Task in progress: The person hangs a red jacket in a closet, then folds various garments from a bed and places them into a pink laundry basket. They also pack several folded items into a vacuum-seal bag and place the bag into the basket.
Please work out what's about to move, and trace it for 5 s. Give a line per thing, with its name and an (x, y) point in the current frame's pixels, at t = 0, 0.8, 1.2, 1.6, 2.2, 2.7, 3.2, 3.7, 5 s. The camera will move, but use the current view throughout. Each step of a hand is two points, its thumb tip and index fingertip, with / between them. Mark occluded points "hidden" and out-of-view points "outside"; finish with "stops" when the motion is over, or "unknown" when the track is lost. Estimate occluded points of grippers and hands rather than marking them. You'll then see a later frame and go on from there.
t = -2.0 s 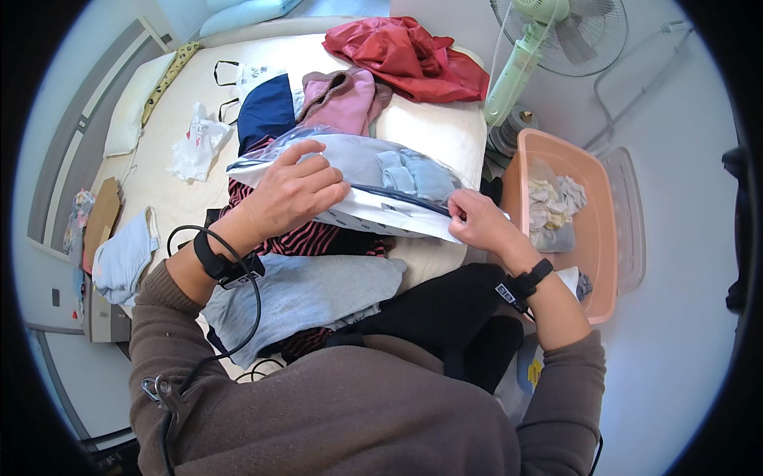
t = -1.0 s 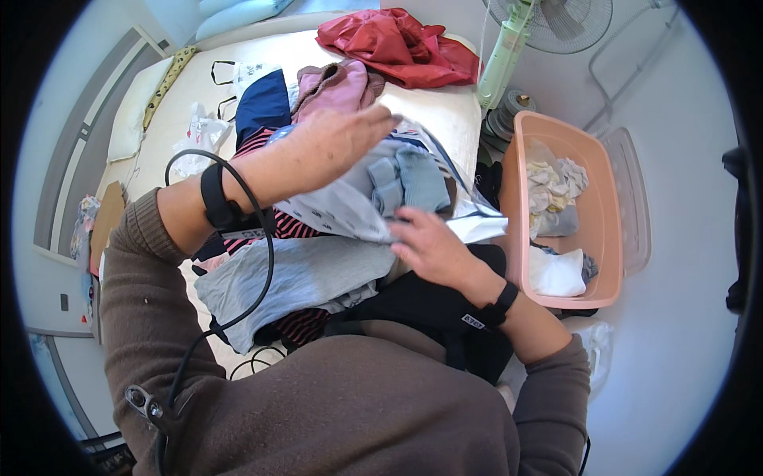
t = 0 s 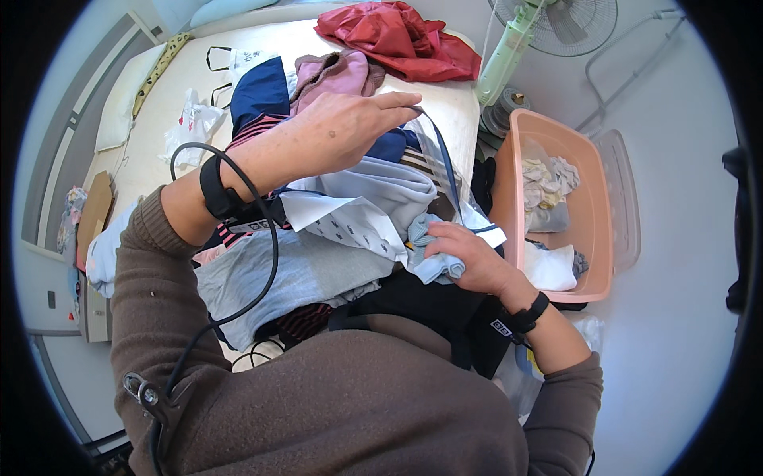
clear and white zip storage bag: (379, 188) (356, 189) (374, 178) (431, 213) (552, 146) stops
light blue ribbed garment: (432, 250) (367, 198) (435, 263) (624, 218) (606, 239) (590, 268) (591, 250) (565, 282) (653, 207)
pale grey garment: (376, 190) (315, 198) (374, 202) (582, 203) (589, 209) (579, 210) (566, 240) (574, 208) (609, 201)
left hand: (374, 124)/(412, 112) (370, 130)/(401, 115) (360, 134)/(395, 115) (473, 157)/(488, 142) (595, 208)/(589, 205) (554, 203)/(565, 200) (566, 220)/(560, 234) (566, 184)/(564, 186) (568, 213)/(572, 207)
right hand: (445, 270)/(426, 253) (382, 204)/(375, 157) (460, 273)/(456, 237) (639, 228)/(627, 212) (612, 255)/(604, 240) (591, 278)/(586, 263) (595, 266)/(588, 250) (580, 283)/(576, 274) (660, 227)/(651, 210)

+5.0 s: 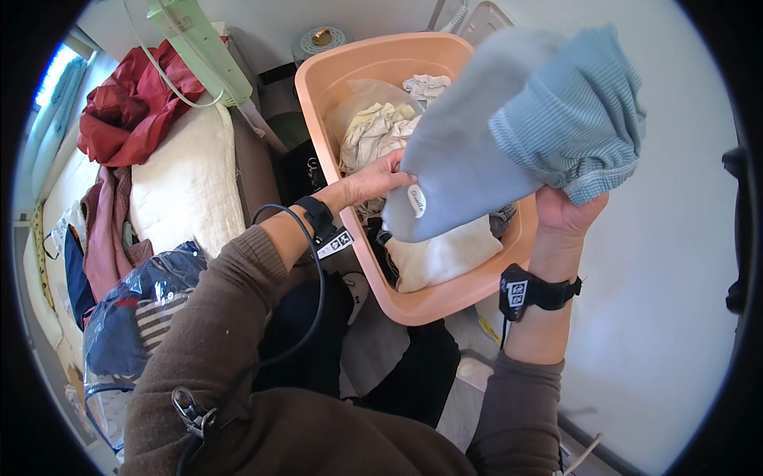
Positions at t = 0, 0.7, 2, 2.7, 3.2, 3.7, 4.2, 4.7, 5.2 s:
clear and white zip storage bag: (141, 327) (141, 327) (173, 346) (166, 331) (174, 325) (158, 319) (189, 299) stops
light blue ribbed garment: (575, 117) (497, 179) (306, 324) (306, 324) (306, 324) (306, 324) (306, 324) (306, 324) hidden
pale grey garment: (471, 149) (436, 173) hidden hidden hidden hidden hidden hidden hidden
brown and white striped garment: (161, 321) (161, 321) (161, 321) (180, 327) (169, 382) (187, 416) (213, 330) (393, 212) (377, 230)
folded blue garment: (116, 339) (116, 339) (116, 339) (116, 339) (116, 339) (154, 361) (159, 336) (172, 323) (172, 343)
left hand: (417, 183)/(426, 164) (413, 205)/(421, 196) (105, 348)/(102, 328) (92, 343)/(95, 329) (104, 355)/(103, 339) (149, 401)/(144, 379) (152, 381)/(153, 332) (158, 336)/(163, 283) (162, 375)/(167, 350)
right hand: (599, 163)/(573, 125) (498, 183)/(503, 178) outside (193, 320)/(190, 270) (189, 389)/(186, 375) (186, 421)/(184, 386) (456, 471)/(402, 352) (444, 185)/(433, 168) (411, 194)/(410, 191)

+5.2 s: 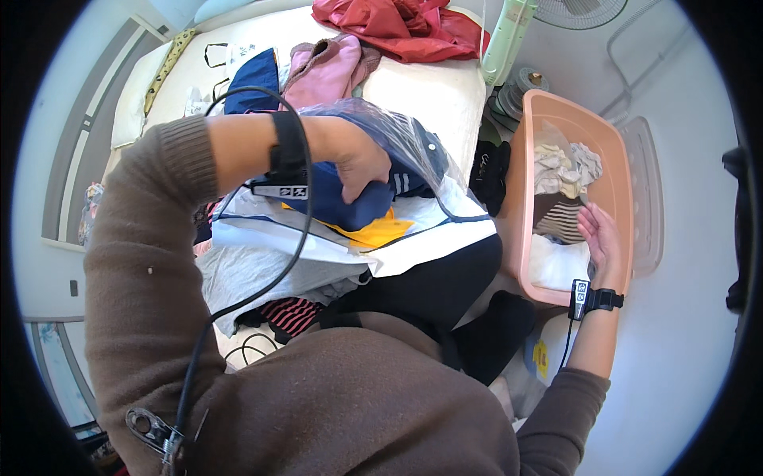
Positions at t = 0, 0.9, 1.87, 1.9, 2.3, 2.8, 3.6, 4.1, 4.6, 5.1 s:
clear and white zip storage bag: (376, 184) (376, 184) (376, 184) (376, 184) (376, 184) (376, 184) (351, 188) (345, 200) (338, 191) (336, 189)
folded blue garment: (346, 196) (541, 150) (558, 218) stops
navy garment with yellow trim and beige lining: (253, 81) hidden (255, 87) (256, 87) (259, 84) (261, 83) (262, 83) (259, 81) (261, 88) (276, 88)
navy and yellow garment with white cuff stripes: (399, 205) (399, 205) (399, 205) (399, 205) (399, 205) (374, 173) (371, 183) (354, 170) (366, 168) (385, 197)
left hand: (348, 203)/(367, 190) (431, 95)/(431, 43) (242, 79)/(243, 81) (239, 81)/(239, 83) (254, 105)/(243, 109) (256, 109)/(246, 108) (247, 110)/(244, 116) (257, 103)/(241, 91) (238, 100)/(249, 113) (263, 115)/(254, 105)
right hand: (595, 204)/(588, 205) (553, 164)/(552, 140) (565, 210)/(561, 212) (563, 207)/(560, 208) (549, 166)/(544, 167) (341, 179)/(336, 152) (345, 178)/(342, 162) (340, 208)/(326, 163) (352, 209)/(356, 166) (395, 276)/(395, 258)

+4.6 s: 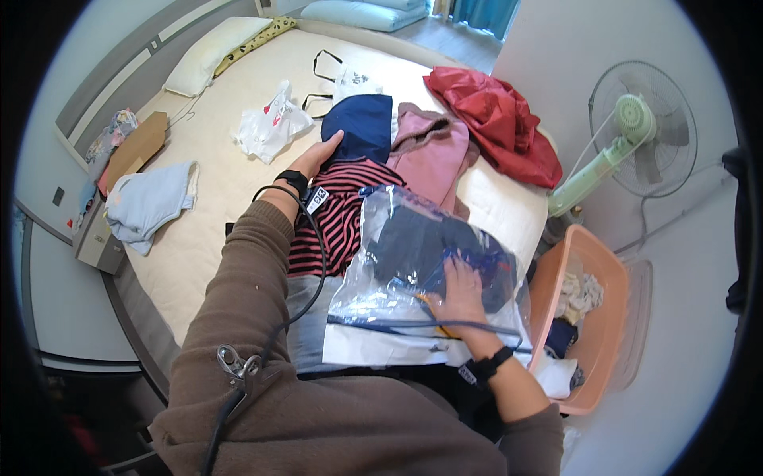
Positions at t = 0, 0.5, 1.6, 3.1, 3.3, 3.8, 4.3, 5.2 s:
clear and white zip storage bag: (423, 274) (434, 276) (447, 340) (458, 322) (458, 305) (495, 275) (514, 304) (489, 287)
navy garment with yellow trim and beige lining: (359, 126) (364, 129) (613, 295) (519, 363) (517, 299) (484, 266) (482, 253) (465, 255)
navy and yellow garment with white cuff stripes: (439, 256) (448, 290) stops
left hand: (345, 130)/(341, 146) (348, 153)/(340, 138) (594, 267)/(643, 235) (534, 254)/(526, 245) (540, 245)/(535, 240) (439, 234)/(497, 213) (459, 260)/(508, 236) (512, 230)/(526, 212)
right hand: (431, 294)/(449, 259) (464, 366)/(463, 350) (650, 347)/(624, 291) (536, 361)/(520, 351) (531, 315)/(517, 305) (538, 263)/(526, 258) (489, 252)/(485, 246) (484, 283)/(500, 270)

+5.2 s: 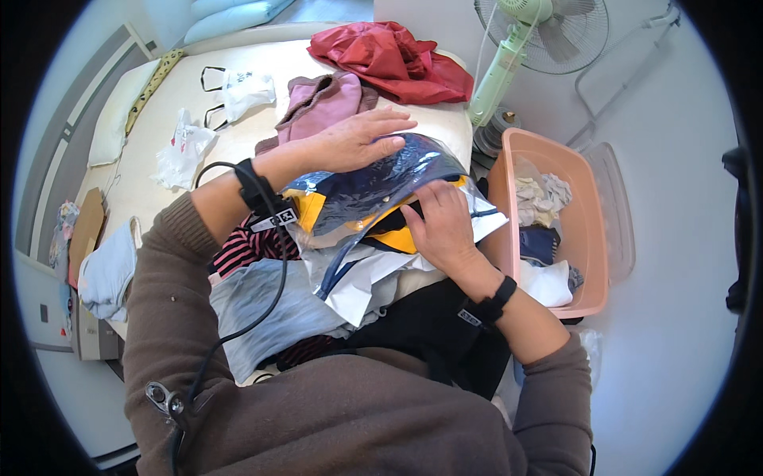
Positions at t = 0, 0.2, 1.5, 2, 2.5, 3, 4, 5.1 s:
clear and white zip storage bag: (381, 208) (390, 209) (386, 224) (456, 98) (393, 171) (402, 173) (433, 175) (407, 178)
navy garment with yellow trim and beige lining: (370, 190) (371, 201) (363, 207) (374, 179) (383, 154) (395, 153) (422, 157) (403, 156)
navy and yellow garment with white cuff stripes: (393, 236) (393, 236) (419, 242) (411, 221) (403, 202) (416, 216) hidden (397, 208)
left hand: (401, 146)/(415, 123) (409, 182)/(426, 156) (322, 268)/(331, 273) (284, 34)/(286, 42) (269, 150)/(271, 156) (395, 221)/(411, 207) (441, 248)/(454, 236) (446, 267)/(464, 246)
right hand: (402, 211)/(415, 191) (399, 198)/(413, 179) (474, 209)/(476, 218) (578, 117)/(574, 125) (489, 227)/(486, 235) (466, 236)/(459, 242) (472, 231)/(464, 241) (473, 240)/(465, 249)

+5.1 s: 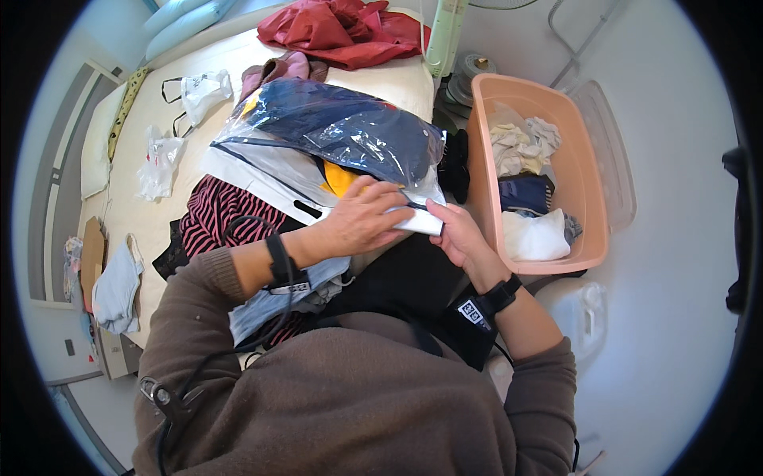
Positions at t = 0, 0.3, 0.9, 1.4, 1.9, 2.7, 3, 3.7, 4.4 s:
clear and white zip storage bag: (331, 149) (333, 144) (337, 142) (331, 141) (337, 138) (367, 152) (362, 156) (357, 165) (454, 120)
navy garment with yellow trim and beige lining: (336, 125) (339, 124) (342, 121) (336, 119) (336, 119) (362, 134) (359, 132) (359, 141) hidden
left hand: (397, 231)/(412, 208) (409, 212)/(415, 206) (410, 213)/(421, 207) (408, 203)/(414, 199) (366, 177)/(377, 171) (269, 150)/(275, 146) (254, 149)/(257, 145) (348, 191)/(375, 161) (398, 91)/(410, 105)
right hand: (430, 199)/(425, 209) (430, 204)/(426, 215) (424, 203)/(421, 214) (427, 195)/(422, 205) (449, 191)/(444, 200) (496, 193)/(489, 200) (498, 197)/(492, 204) (486, 213)/(488, 221) (503, 161)/(486, 146)

